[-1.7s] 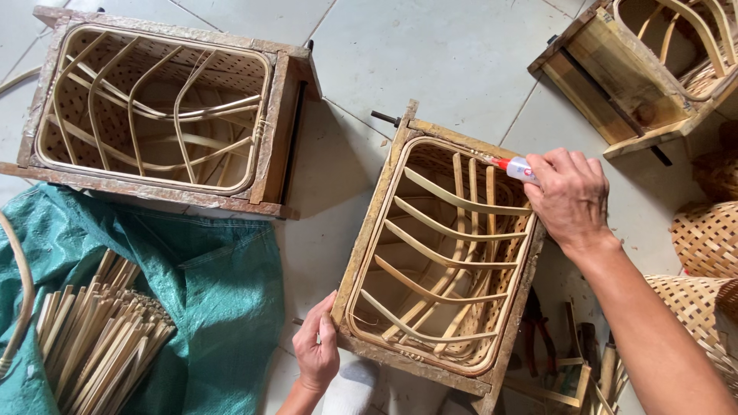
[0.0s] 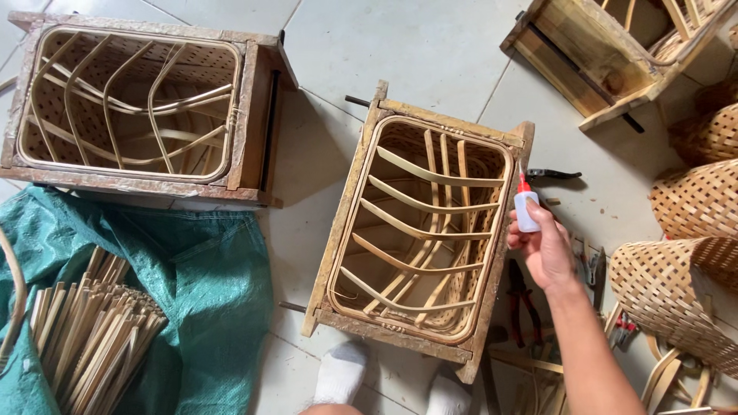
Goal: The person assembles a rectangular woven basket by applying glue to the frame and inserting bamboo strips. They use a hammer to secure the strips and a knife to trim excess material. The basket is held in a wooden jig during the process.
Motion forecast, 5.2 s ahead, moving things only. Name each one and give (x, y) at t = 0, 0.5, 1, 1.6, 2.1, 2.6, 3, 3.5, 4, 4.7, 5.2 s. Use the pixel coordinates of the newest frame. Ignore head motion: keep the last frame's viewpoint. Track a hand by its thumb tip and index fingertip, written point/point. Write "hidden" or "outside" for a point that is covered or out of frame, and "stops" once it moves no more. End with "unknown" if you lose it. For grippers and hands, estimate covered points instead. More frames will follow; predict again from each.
small glue bottle with red nozzle: (526, 209) (523, 214) (521, 247) (517, 247) (504, 292) (496, 320) (486, 341) (486, 382) (484, 376) (486, 395) (484, 379)
right hand: (529, 208)/(515, 213) (531, 208)/(518, 208) (528, 243)/(510, 249) (525, 244)/(510, 247) (511, 293)/(496, 294) (503, 321)/(485, 324) (495, 341)/(477, 342) (478, 391)/(482, 381) (488, 382)/(475, 379) (488, 400)/(478, 394) (480, 395)/(491, 362)

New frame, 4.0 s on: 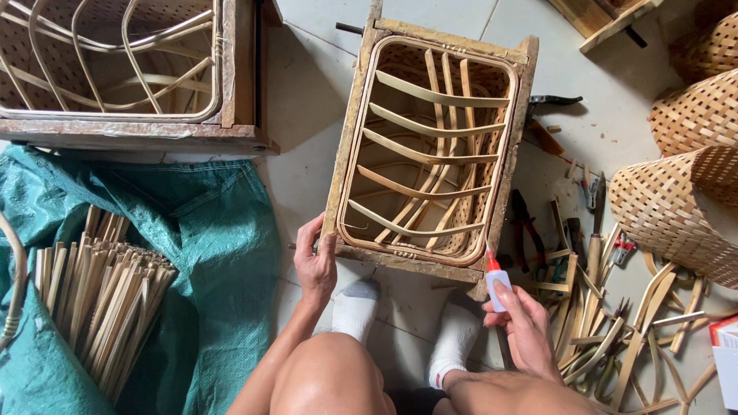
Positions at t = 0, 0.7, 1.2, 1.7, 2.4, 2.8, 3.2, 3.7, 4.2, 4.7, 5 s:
small glue bottle with red nozzle: (497, 286) (500, 302) (499, 282) (492, 279) (469, 281) (459, 279) (442, 276) (420, 265) (364, 184) (346, 184) (365, 133)
left hand: (331, 232)/(325, 216) (337, 233)/(325, 215) (356, 246)/(328, 209) (357, 247)/(328, 210) (366, 260)/(333, 212) (365, 268)/(336, 210) (364, 273)/(332, 212) (361, 272)/(331, 212) (353, 248)/(328, 211) stops
right hand: (502, 289)/(488, 291) (503, 305)/(492, 304) (496, 297)/(506, 265) (498, 294)/(500, 264) (477, 296)/(479, 269) (461, 294)/(467, 266) (447, 289)/(448, 260) (424, 282)/(427, 252) (380, 179)/(357, 163) (360, 177)/(337, 165) (376, 122)/(356, 115)

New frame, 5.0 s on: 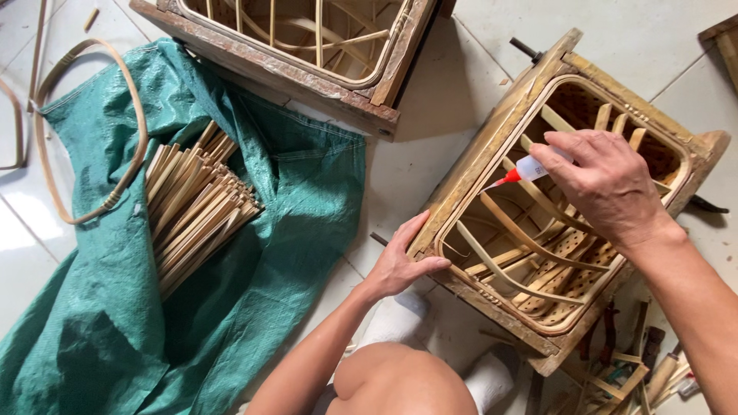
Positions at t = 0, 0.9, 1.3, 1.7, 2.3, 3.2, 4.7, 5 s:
small glue bottle with red nozzle: (529, 168) (530, 146) (568, 121) (556, 122) (551, 129) (611, 66) (649, 111) (678, 128)
right hand: (548, 164)/(533, 147) (551, 138)/(541, 124) (578, 121)/(580, 101) (574, 117)/(570, 103) (573, 124)/(562, 110) (635, 54)/(626, 43) (654, 130)/(669, 105) (684, 143)/(700, 122)

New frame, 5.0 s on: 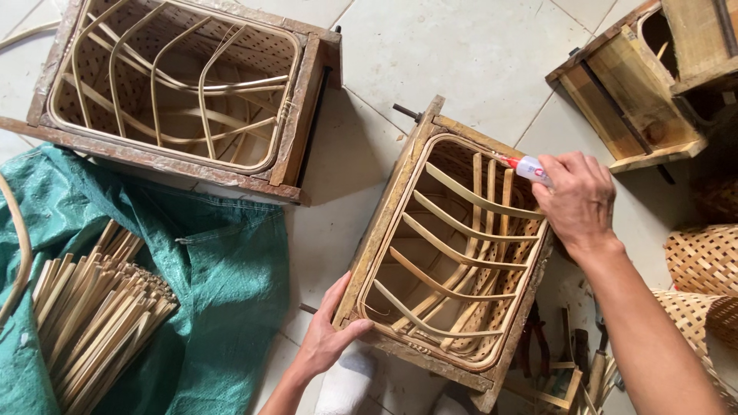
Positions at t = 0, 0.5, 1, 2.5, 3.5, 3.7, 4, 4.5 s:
small glue bottle with red nozzle: (529, 168) (550, 178) (577, 200) (408, 231) (417, 195) (465, 194) (453, 207) (454, 194)
left hand: (370, 321)/(351, 273) (371, 320)/(352, 272) (368, 320)/(349, 272) (336, 307)/(341, 293) stops
right hand: (538, 180)/(542, 162) (563, 186)/(565, 174) (585, 212)/(592, 195) (420, 223)/(404, 212) (433, 182)/(421, 175) (475, 196)/(476, 179) (466, 207)/(464, 191) (468, 191)/(465, 179)

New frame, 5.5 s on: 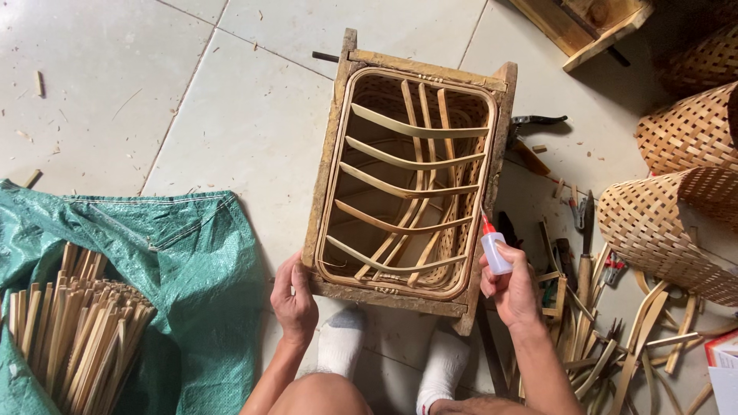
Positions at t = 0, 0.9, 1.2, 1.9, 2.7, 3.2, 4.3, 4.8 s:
small glue bottle with red nozzle: (495, 250) (501, 191) (486, 260) (454, 301) (414, 305) (379, 299) (488, 84) (470, 65)
left hand: (299, 267)/(303, 251) (301, 268)/(305, 253) (305, 260)/(310, 244) (321, 255)/(313, 236) (315, 262)/(313, 236) (311, 258)/(314, 236) (308, 249)/(309, 231) (305, 245)/(304, 227)
right hand: (505, 248)/(485, 262) (508, 192)/(492, 200) (486, 284)/(495, 260) (476, 320)/(475, 290) (449, 320)/(443, 284) (420, 313)/(409, 278) (494, 105)/(500, 77) (484, 84)/(483, 61)

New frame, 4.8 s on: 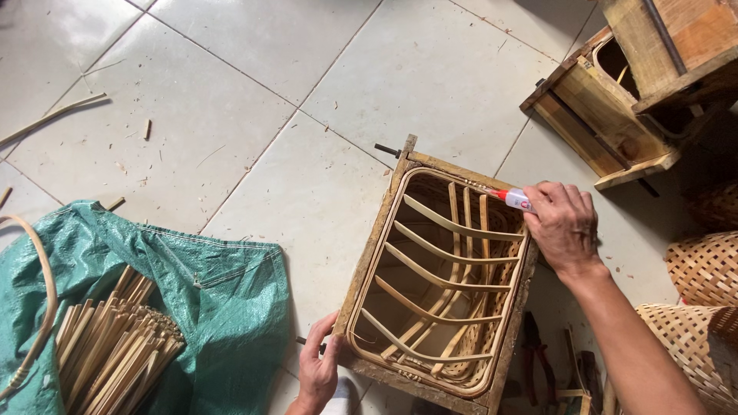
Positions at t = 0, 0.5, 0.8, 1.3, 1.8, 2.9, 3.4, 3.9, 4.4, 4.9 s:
small glue bottle with red nozzle: (517, 199) (646, 260) (647, 272) (644, 266) stops
wooden jig holding a woven basket: (438, 280) (438, 280) (438, 280) (485, 280) (483, 279) (216, 14) stops
left hand: (337, 334)/(338, 314) (315, 340)/(316, 322) (316, 349)/(314, 328) (392, 387)/(373, 319) (374, 366)/(364, 317) (337, 270)/(325, 253) (365, 272)/(359, 241) (366, 267)/(356, 234) stops
right hand: (529, 210)/(529, 191) (632, 264)/(629, 255) (620, 269)/(639, 269) (576, 361)/(579, 345) (476, 332)/(486, 299) (457, 323)/(461, 297) (513, 258)/(547, 218) (517, 191)/(531, 134) (510, 186)/(524, 165) (519, 202)/(523, 190)

